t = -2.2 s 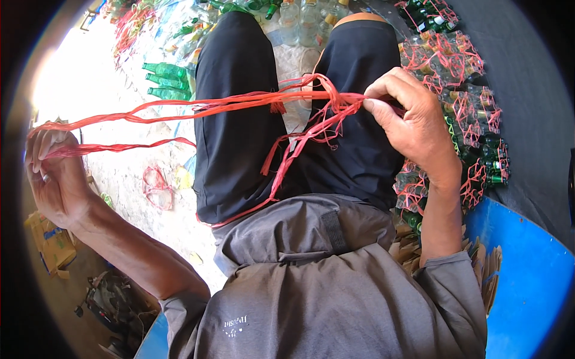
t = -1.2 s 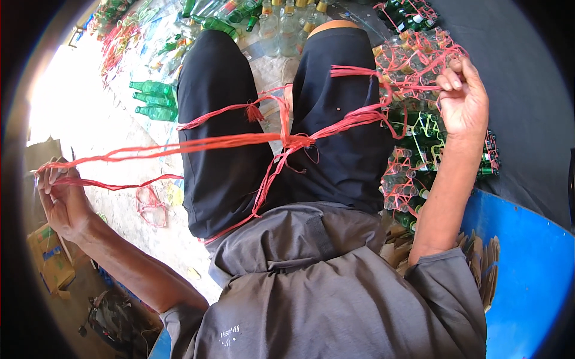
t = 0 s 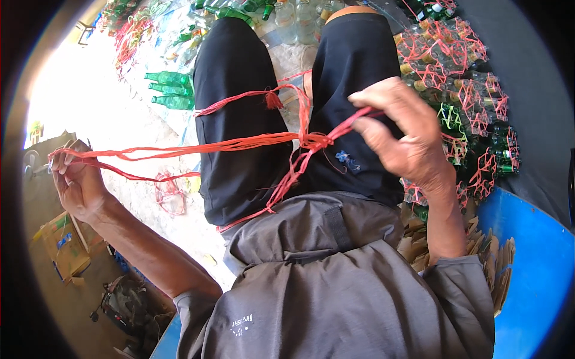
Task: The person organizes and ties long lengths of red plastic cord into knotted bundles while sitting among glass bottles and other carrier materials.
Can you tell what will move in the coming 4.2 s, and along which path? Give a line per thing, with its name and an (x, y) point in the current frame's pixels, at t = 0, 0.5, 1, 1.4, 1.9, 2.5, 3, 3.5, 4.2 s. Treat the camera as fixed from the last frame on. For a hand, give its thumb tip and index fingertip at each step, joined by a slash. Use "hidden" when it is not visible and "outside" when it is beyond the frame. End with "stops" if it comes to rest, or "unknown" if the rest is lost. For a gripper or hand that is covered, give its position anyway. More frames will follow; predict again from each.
red plastic cord bundle: (307, 140) (296, 136) (267, 126) (254, 95) (260, 52) (293, 95) (322, 100) (319, 99) (309, 94)
small blue fiber scrap: (346, 162) (341, 161) (336, 160) (351, 183) (352, 164) (352, 142) stops
left hand: (55, 165)/(54, 166) (59, 163)/(57, 164) (55, 165)/(54, 169) (63, 153)/(65, 155) (78, 133)/(83, 135) (82, 137)/(87, 146) (95, 128)/(102, 128) (160, 94)/(165, 87) (229, 110)/(231, 82)
right hand: (367, 120)/(367, 101) (317, 149)/(321, 139) (301, 96)/(296, 101) (356, 17)/(339, 26) (374, 1)/(364, 7) (360, 16)/(343, 19) (363, 9)/(349, 13) (342, 15)/(328, 19) (328, 24)/(312, 23)

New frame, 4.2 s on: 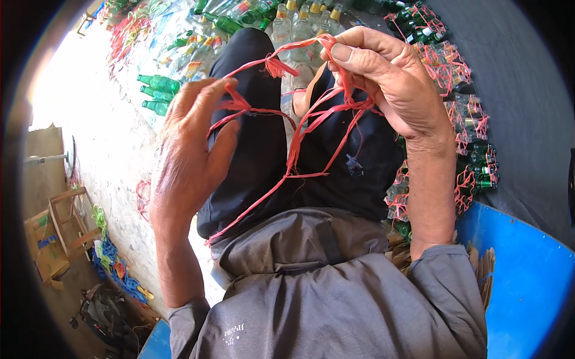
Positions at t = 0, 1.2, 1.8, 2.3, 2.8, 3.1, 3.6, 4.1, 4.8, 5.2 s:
red plastic cord bundle: (314, 117) (335, 127) (321, 125) (317, 132) (331, 132) (333, 127) (341, 158) (343, 142) (329, 128) (333, 120)
left hand: (234, 124)/(240, 96) (300, 108)/(307, 111) (270, 99)/(281, 99) (261, 98)/(272, 95) (333, 157)/(326, 79) (320, 146)/(328, 120) (271, 130)/(280, 106) (203, 104)/(207, 96) (141, 90)/(146, 82) (142, 67)/(147, 65)
right hand: (341, 53)/(325, 49) (353, 55)/(335, 56) (373, 128)/(372, 104) (356, 122)/(356, 120) (359, 116)/(352, 114) (367, 116)/(360, 114) (400, 135)/(394, 132) (415, 127)/(410, 122) (426, 106)/(421, 107) (423, 111)/(418, 109)

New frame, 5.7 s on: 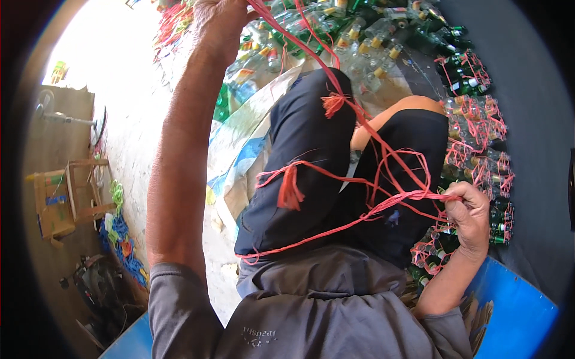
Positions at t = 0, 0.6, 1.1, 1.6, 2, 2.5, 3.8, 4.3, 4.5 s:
red plastic cord bundle: (395, 190) (410, 201) (363, 210) (435, 211) (396, 227) (428, 199) (424, 198) (389, 166) (354, 165)
small blue fiber scrap: (394, 216) hidden hidden hidden hidden hidden hidden (381, 215) (382, 215)
right hand: (447, 203)/(446, 200) (425, 218)/(422, 214) (397, 238)/(395, 230) (407, 250)/(405, 242) (438, 240)/(433, 233) (451, 211)/(447, 207) (423, 214)/(438, 176) (447, 177)/(439, 178) (466, 169)/(456, 165)

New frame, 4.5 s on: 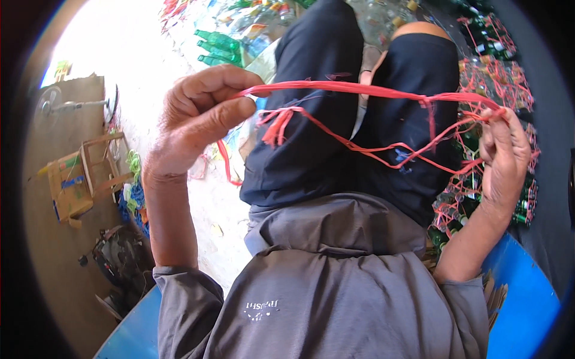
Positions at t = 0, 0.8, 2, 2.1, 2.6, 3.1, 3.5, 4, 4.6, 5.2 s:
red plastic cord bundle: (368, 90) (332, 10) (436, 147) (433, 147) (420, 163) (414, 161) (408, 160) (411, 160) (419, 144) (397, 148)
small blue fiber scrap: (404, 159) (416, 157) (423, 93) (409, 103) (391, 128) (386, 136) (381, 142) (375, 151) (367, 97) (272, 36)
left hand: (246, 101)/(257, 80) (116, 72)/(124, 60) (152, 142)/(155, 130) (188, 158)/(189, 144) (316, 117)/(329, 93) (394, 125)/(385, 120) (395, 132)/(379, 133) (396, 137)/(385, 146) (371, 91)/(378, 93) (258, 28)/(273, 22)
right hand: (496, 116)/(486, 111) (522, 114)/(509, 108) (501, 163)/(506, 152) (487, 170)/(492, 160) (461, 186)/(459, 172) (451, 187)/(448, 173) (447, 185)/(445, 172) (443, 184)/(442, 173) (446, 179)/(449, 176) (448, 175)/(449, 175)

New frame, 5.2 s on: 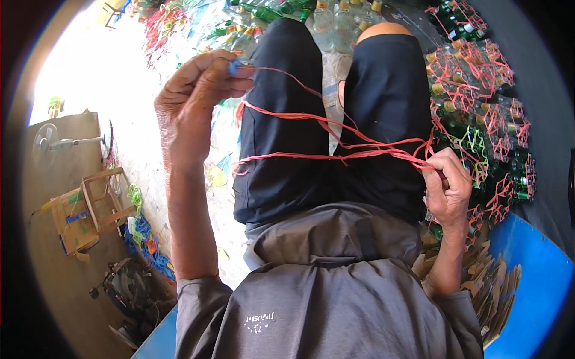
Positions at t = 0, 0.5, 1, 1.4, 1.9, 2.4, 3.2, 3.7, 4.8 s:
red plastic cord bundle: (373, 149) (368, 149) (365, 151) (360, 140) (401, 145) (423, 144) (428, 120) (424, 120) (408, 106)
small blue fiber scrap: (234, 67) (137, 154) (245, 268) hidden hidden hidden hidden hidden hidden
left hand: (219, 63)/(232, 54) (134, 159)/(137, 153) (221, 272)/(223, 271) (192, 206)/(190, 203) (391, 170)/(403, 123) (408, 149)/(413, 137) (392, 99)/(389, 100) (377, 81)/(375, 85) (364, 77)/(368, 80)
right hand: (429, 166)/(430, 166) (427, 159)/(429, 162) (429, 156)/(431, 156) (420, 152)/(420, 148) (425, 155)/(427, 139) (431, 157)/(444, 120) (450, 158)/(452, 136) (454, 152)/(458, 130) (427, 159)/(434, 146)

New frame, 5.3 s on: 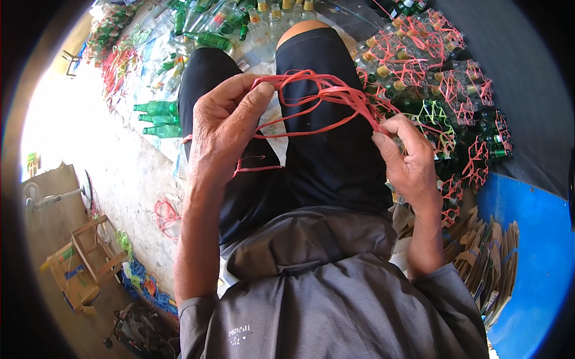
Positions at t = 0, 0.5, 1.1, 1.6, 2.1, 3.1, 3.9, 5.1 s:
red plastic cord bundle: (328, 93) (326, 97) (335, 122) (346, 128) (349, 128) (335, 123) (340, 121) (341, 112)
left hand: (269, 86)/(277, 87) (269, 88)/(270, 72) (309, 125)/(329, 105) (325, 136)/(337, 116) (329, 138)/(329, 130) (308, 128)/(336, 90) (316, 121)/(321, 116) (343, 128)/(319, 101)
right hand: (378, 137)/(382, 134) (375, 138)/(376, 136) (357, 144)/(358, 141) (349, 142)/(352, 143) (348, 137)/(343, 143) (366, 135)/(359, 144) (370, 132)/(364, 141) (360, 131)/(357, 140)

